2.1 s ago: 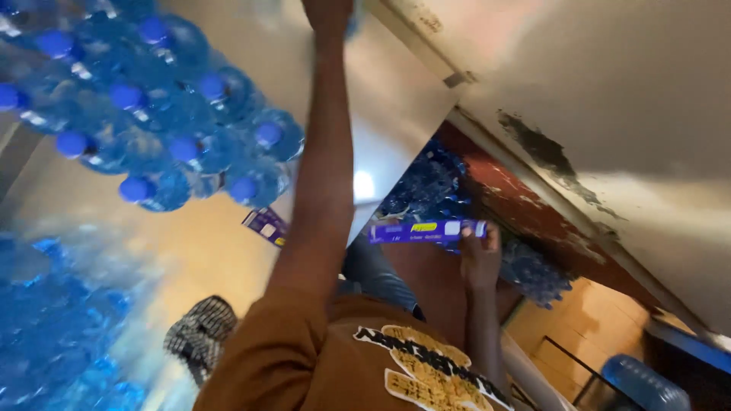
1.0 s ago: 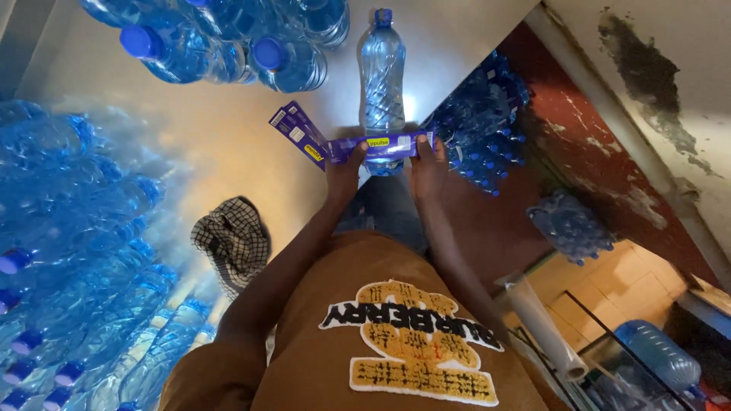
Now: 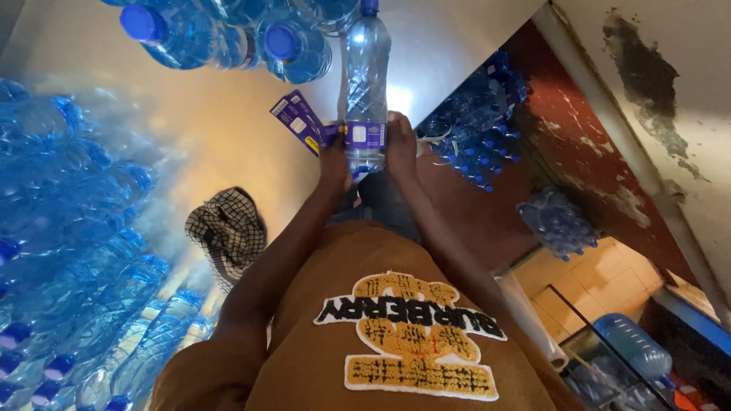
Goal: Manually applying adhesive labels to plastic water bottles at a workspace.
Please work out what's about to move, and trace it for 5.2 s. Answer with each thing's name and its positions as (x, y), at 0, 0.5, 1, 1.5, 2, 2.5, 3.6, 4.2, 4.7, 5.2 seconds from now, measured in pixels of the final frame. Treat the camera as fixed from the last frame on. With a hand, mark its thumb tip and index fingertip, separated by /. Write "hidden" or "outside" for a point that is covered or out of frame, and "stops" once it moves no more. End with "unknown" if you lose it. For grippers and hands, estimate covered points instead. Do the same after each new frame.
clear water bottle with blue cap: (367, 89) (378, 96) (409, 95) (403, 74) (374, 45) stops
purple adhesive label: (363, 136) (357, 135) (384, 141) (370, 115) (363, 63) stops
purple adhesive label: hidden hidden hidden hidden hidden (325, 125) (366, 148) (641, 248) (456, 200) (433, 113)
stack of purple labels: (304, 128) (304, 128) (304, 128) (304, 128) (319, 143) (316, 141) stops
left hand: (338, 122)/(344, 120) (357, 127)/(346, 126) (363, 144)/(348, 122) (375, 140)/(353, 77) (308, 136)/(285, 119) (299, 137)/(281, 119) (367, 154)/(360, 149) (409, 181)/(404, 174) (459, 200)/(464, 196) (428, 132)/(436, 124)
right hand: (392, 116)/(385, 114) (382, 75)/(391, 70) (434, 75)/(404, 63) (383, 89)/(436, 40) (344, 114)/(355, 111) (323, 131)/(333, 138) (370, 150)/(369, 157) (673, 272)/(670, 282) (472, 200)/(465, 186) (445, 208)/(454, 204)

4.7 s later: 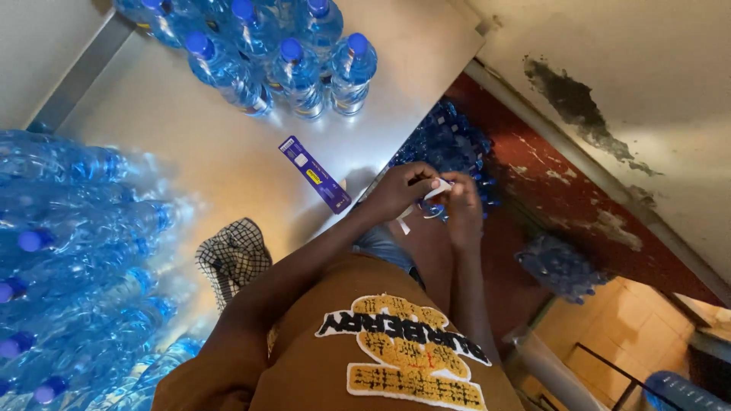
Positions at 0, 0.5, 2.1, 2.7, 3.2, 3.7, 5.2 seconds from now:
clear water bottle with blue cap: hidden hidden (443, 38) (409, 66) (410, 76) (403, 88) (448, 79)
purple adhesive label: (436, 188) (401, 107) (487, 111) (411, 118) (412, 110) (398, 119) (426, 141)
left hand: (438, 181)/(442, 182) (401, 122)/(406, 117) outside (412, 125)/(397, 97) (402, 107)/(386, 110) (390, 115)/(381, 116) (427, 116)/(430, 104)
right hand: (450, 186)/(443, 181) (437, 233)/(445, 232) (532, 117)/(520, 110) (457, 107)/(453, 114) (446, 91)/(446, 97) (427, 97)/(418, 103) (456, 96)/(443, 76)

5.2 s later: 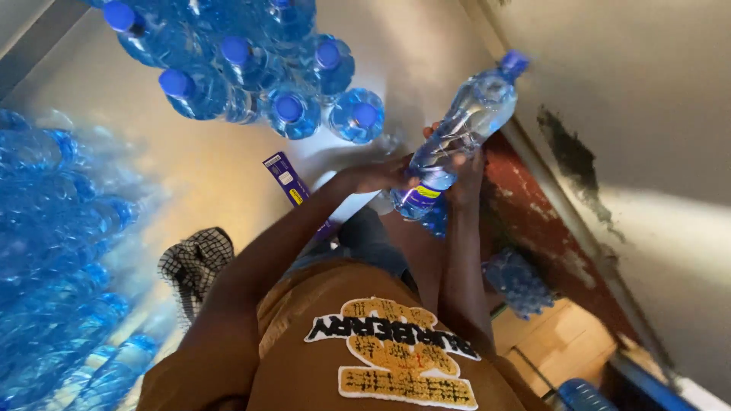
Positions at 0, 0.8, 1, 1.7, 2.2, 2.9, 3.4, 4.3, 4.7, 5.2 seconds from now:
clear water bottle with blue cap: (355, 115) (355, 115) (355, 115) (358, 121) outside hidden hidden hidden hidden hidden
clear water bottle with blue cap: (459, 135) outside outside hidden hidden hidden hidden hidden hidden hidden
purple adhesive label: hidden hidden hidden hidden hidden hidden hidden (317, 181) (323, 195) (315, 219)
left hand: (429, 182)/(435, 150) (314, 193)/(313, 185) (309, 189)/(306, 183) (334, 178)/(335, 173) (312, 189)/(317, 184) (291, 195)/(288, 195) (286, 195)/(280, 179) (254, 189)/(255, 177) (308, 189)/(308, 169) (321, 234)/(320, 218)
right hand: (463, 154)/(455, 122) outside outside (335, 148)/(344, 124) outside (324, 181)/(327, 180) (311, 181)/(315, 183) (319, 175)/(319, 173) (332, 207)/(322, 193) (328, 224)/(323, 224)

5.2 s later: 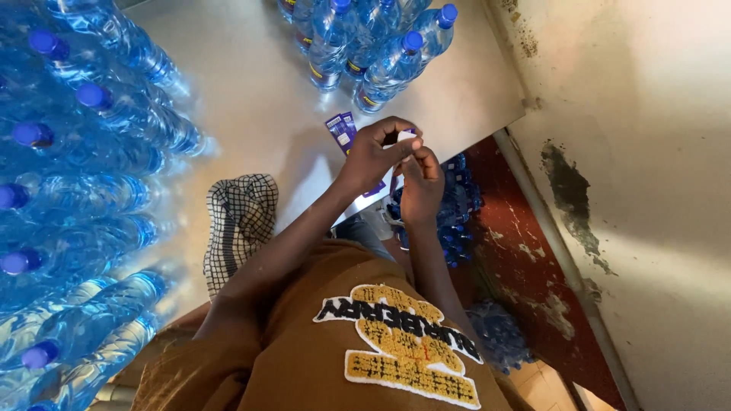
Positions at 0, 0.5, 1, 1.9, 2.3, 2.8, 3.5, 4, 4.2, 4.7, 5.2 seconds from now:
clear water bottle with blue cap: hidden hidden hidden hidden hidden hidden outside (478, 96) (437, 126) (428, 136) (428, 136)
purple adhesive label: (405, 139) (571, 205) (451, 216) (485, 110) (500, 218) (460, 238) (484, 231) (468, 202) (441, 166) (415, 175) (413, 174)
left hand: (420, 140)/(418, 129) (402, 176)/(395, 174) (461, 202)/(464, 195) (474, 158)/(475, 155) (500, 128)/(487, 101) outside outside (497, 103)/(473, 88) (455, 135)/(418, 124) (408, 160)/(394, 163) (406, 162)/(396, 162)
right hand: (408, 154)/(401, 156) (610, 235)/(623, 232) (471, 218)/(469, 213) (445, 241)/(438, 232) (505, 235)/(508, 235) (488, 259)/(486, 261) (515, 256)/(508, 257) (502, 190)/(499, 189) (466, 167)/(462, 171) (446, 184)/(442, 185) (439, 177)/(432, 179)

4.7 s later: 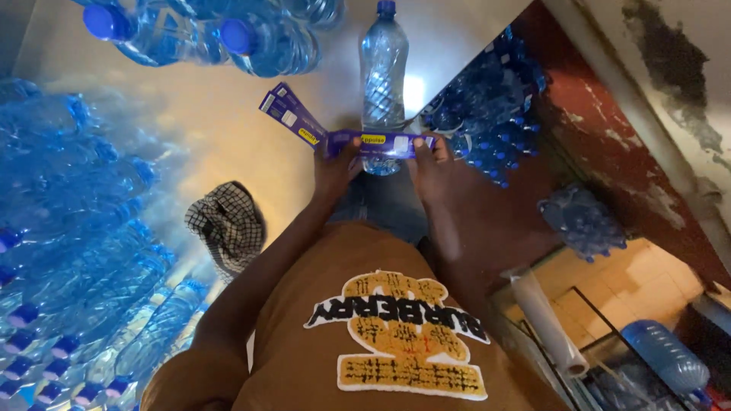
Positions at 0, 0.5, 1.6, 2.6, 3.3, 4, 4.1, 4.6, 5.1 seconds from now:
clear water bottle with blue cap: (384, 86) (384, 86) (366, 102) (362, 94) (425, 64) outside outside hidden hidden
purple adhesive label: (379, 145) (376, 142) (362, 139) (349, 138) (384, 147) hidden hidden hidden hidden
stack of purple labels: (297, 121) (297, 121) (297, 121) (297, 121) (297, 121) (297, 121) (297, 121) (312, 131) (313, 129)
left hand: (360, 132)/(348, 137) (360, 134)/(351, 134) (347, 124)/(342, 126) (337, 129)/(322, 118) (402, 162)/(354, 102) (293, 143)/(249, 117) (292, 142)/(247, 117) (307, 141)/(276, 120) (301, 139)/(279, 117)
right hand: (425, 142)/(423, 142) (414, 136)/(408, 137) (395, 131)/(386, 131) (366, 80)/(364, 73) (438, 84)/(410, 55) outside outside (338, 97)/(343, 90) (322, 125)/(324, 120)

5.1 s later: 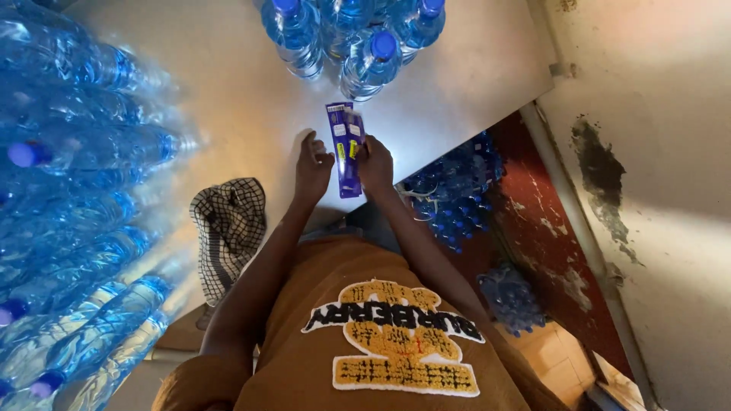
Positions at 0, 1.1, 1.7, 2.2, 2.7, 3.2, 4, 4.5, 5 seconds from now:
purple adhesive label: (355, 143) (387, 150) (525, 178) (471, 219) (434, 184) (460, 122) (383, 173) (364, 143) (368, 151)
white backing paper strip: hidden hidden (405, 158) (403, 249) hidden hidden hidden hidden hidden
left hand: (332, 155)/(313, 133) (369, 134)/(367, 130) (375, 135)/(366, 134) (449, 221)/(454, 192) (433, 168)/(438, 170) (468, 190)/(469, 173) (390, 186)/(394, 177) (356, 142)/(362, 140) (359, 152)/(363, 150)
right hand: (355, 148)/(355, 145) (399, 155)/(398, 151) (567, 206)/(557, 201) (478, 230)/(477, 224) (469, 212)/(468, 208) (465, 224)/(444, 216) outside unknown

